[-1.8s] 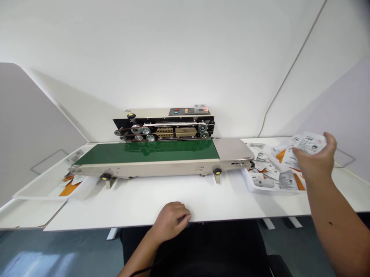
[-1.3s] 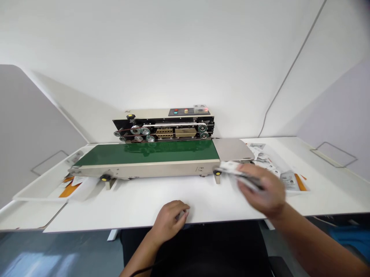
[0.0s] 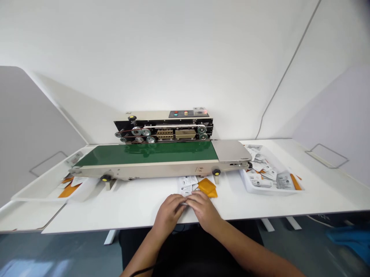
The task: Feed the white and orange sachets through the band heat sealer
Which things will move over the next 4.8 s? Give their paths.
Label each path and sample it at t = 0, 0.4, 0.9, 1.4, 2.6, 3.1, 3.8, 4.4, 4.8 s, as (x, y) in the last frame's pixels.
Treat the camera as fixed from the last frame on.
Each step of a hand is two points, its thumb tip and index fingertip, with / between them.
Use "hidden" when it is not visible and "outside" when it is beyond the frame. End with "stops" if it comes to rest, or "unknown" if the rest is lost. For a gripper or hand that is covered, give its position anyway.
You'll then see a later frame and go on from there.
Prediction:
white printed sachet: (186, 202) (187, 202) (186, 202) (188, 188) (97, 147) stops
white printed sachet: hidden hidden hidden (194, 203) (194, 203) (191, 208) (192, 201) (190, 200) (183, 196)
left hand: (184, 204)/(187, 200) (181, 202)/(183, 202) (178, 202)/(178, 205) (174, 202)/(173, 197) (181, 207)/(183, 203) (191, 217)/(195, 203) (184, 206)/(190, 195) (185, 207)/(187, 191) (180, 204)/(187, 197)
right hand: (192, 205)/(183, 202) (199, 201)/(191, 199) (196, 200)/(194, 201) (193, 182)/(196, 187) (205, 144)/(205, 142) (193, 205)/(187, 201) (192, 207)/(185, 195) (192, 205)/(186, 192) (194, 202)/(186, 193)

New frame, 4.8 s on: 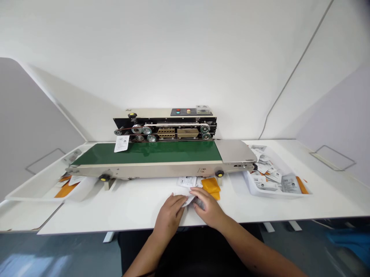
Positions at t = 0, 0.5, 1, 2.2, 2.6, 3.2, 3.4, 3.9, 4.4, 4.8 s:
white printed sachet: (186, 199) (187, 204) (190, 213) (153, 144) stops
white printed sachet: hidden hidden hidden (197, 207) (194, 205) (192, 202) (195, 204) (188, 207) (185, 202) (184, 203)
left hand: (182, 206)/(190, 199) (179, 207)/(181, 197) (184, 212)/(184, 207) (184, 212)/(186, 208) (182, 208)/(184, 209) (183, 210)/(185, 206) (187, 215)/(189, 204) (181, 206)/(184, 205) (176, 201)/(178, 201) (176, 200)/(177, 201)
right hand: (197, 204)/(189, 195) (196, 202)/(192, 198) (197, 209)/(195, 211) (216, 145)/(214, 143) (191, 218)/(185, 195) (201, 202)/(196, 204) (203, 202)/(200, 205) (194, 203)/(194, 204) (197, 200)/(195, 199) (196, 202)/(196, 200)

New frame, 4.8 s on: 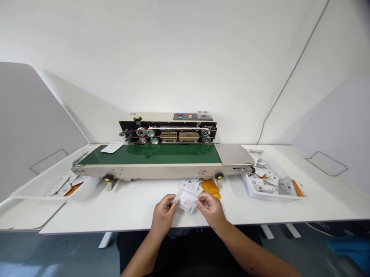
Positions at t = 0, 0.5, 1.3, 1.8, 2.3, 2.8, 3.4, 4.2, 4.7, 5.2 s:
white printed sachet: (187, 201) (190, 213) (209, 168) (213, 142) (221, 139) (210, 137) stops
white printed sachet: hidden hidden (190, 186) (190, 186) (190, 186) (190, 186) (190, 186) (189, 208) (193, 220) (219, 139)
left hand: (178, 200)/(179, 201) (184, 207)/(183, 206) (182, 205)/(181, 199) (183, 206)/(183, 200) (183, 206)/(183, 202) (184, 205)/(183, 201) (187, 204)/(187, 203) (184, 202)/(182, 201) (180, 202)/(177, 202) (177, 202)/(177, 199)
right hand: (196, 202)/(196, 201) (193, 204)/(189, 204) (214, 167)/(214, 168) (215, 147)/(213, 143) (221, 145)/(220, 139) (213, 149)/(213, 140) (189, 194)/(186, 183) (186, 205)/(184, 195) (196, 216)/(192, 213) (220, 142)/(220, 139)

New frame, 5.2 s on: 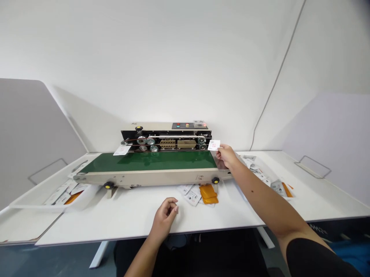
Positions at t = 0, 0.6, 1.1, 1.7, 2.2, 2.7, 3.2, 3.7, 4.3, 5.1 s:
white printed sachet: (214, 145) (197, 148) (197, 148) (197, 148) (197, 148) (197, 148) (197, 148) hidden hidden hidden
white printed sachet: (193, 198) (193, 198) (193, 198) (185, 195) (185, 204) (186, 204) (188, 206) (209, 150) (142, 147) (142, 147)
white printed sachet: hidden hidden hidden hidden hidden hidden hidden (187, 202) (187, 202) (181, 208)
left hand: (176, 205)/(176, 203) (178, 207)/(179, 207) (181, 208)/(181, 211) (181, 208)/(182, 211) (185, 215)/(186, 201) (181, 208)/(184, 204) (179, 209)/(179, 206) (178, 209)/(177, 204) (179, 209)/(180, 205) (180, 208)/(181, 204)
right hand: (215, 148)/(215, 145) (209, 150)/(207, 148) (187, 201)/(184, 189) (185, 206)/(180, 194) (190, 209)/(181, 203) (187, 200)/(183, 202) (186, 204)/(187, 206) (213, 155)/(212, 156) (210, 152)/(210, 147) (190, 205)/(181, 202)

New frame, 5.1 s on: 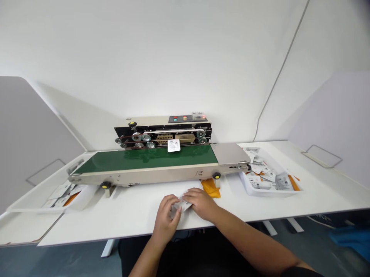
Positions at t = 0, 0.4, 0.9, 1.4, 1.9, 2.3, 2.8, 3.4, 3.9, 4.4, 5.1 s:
white printed sachet: (180, 206) (183, 206) (184, 204) (186, 208) (198, 178) (213, 140) (194, 144) stops
white printed sachet: (191, 198) (191, 198) (191, 198) (191, 198) (191, 198) (191, 198) (191, 198) (184, 204) (185, 209) (186, 211) (185, 208)
left hand: (179, 207)/(181, 202) (179, 208)/(183, 204) (180, 212)/(178, 197) (181, 209)/(178, 204) (179, 207)/(176, 198) (180, 208)/(178, 199) (180, 210)/(180, 202) (180, 210)/(181, 204) (184, 214)/(184, 204) (182, 210)/(179, 208) (177, 205)/(175, 204)
right hand: (190, 202)/(180, 199) (188, 202)/(181, 203) (189, 201)/(183, 195) (189, 202)/(186, 200) (204, 174)/(202, 174) (215, 145)/(214, 142) (205, 151)/(203, 146) (187, 202)/(181, 202) (186, 204)/(186, 203) (188, 205)/(188, 204) (190, 198)/(191, 199)

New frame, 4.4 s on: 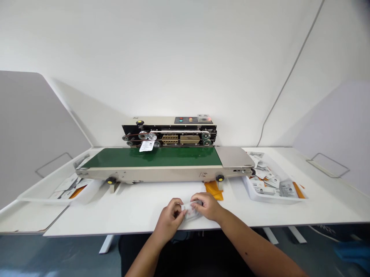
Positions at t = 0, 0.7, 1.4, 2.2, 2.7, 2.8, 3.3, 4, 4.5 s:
white printed sachet: (190, 211) (189, 207) (203, 176) (212, 143) (203, 146) (204, 145) (211, 143) (189, 145) (189, 145)
orange sachet: (214, 191) (214, 191) (214, 191) (214, 191) (214, 191) (214, 191) (214, 191) (212, 193) (201, 193)
left hand: (185, 210)/(182, 208) (180, 205)/(178, 203) (182, 208)/(182, 206) (184, 207)/(184, 208) (184, 208)/(184, 209) (183, 208)/(185, 209) (184, 208)/(185, 209) (185, 208)/(186, 212) (192, 213)/(192, 204)
right hand: (191, 205)/(191, 204) (194, 198)/(194, 199) (203, 177)/(203, 176) (214, 149)/(215, 148) (208, 149)/(207, 145) (210, 149)/(209, 145) (215, 145)/(216, 142) (208, 202)/(200, 189) (196, 218)/(188, 210)

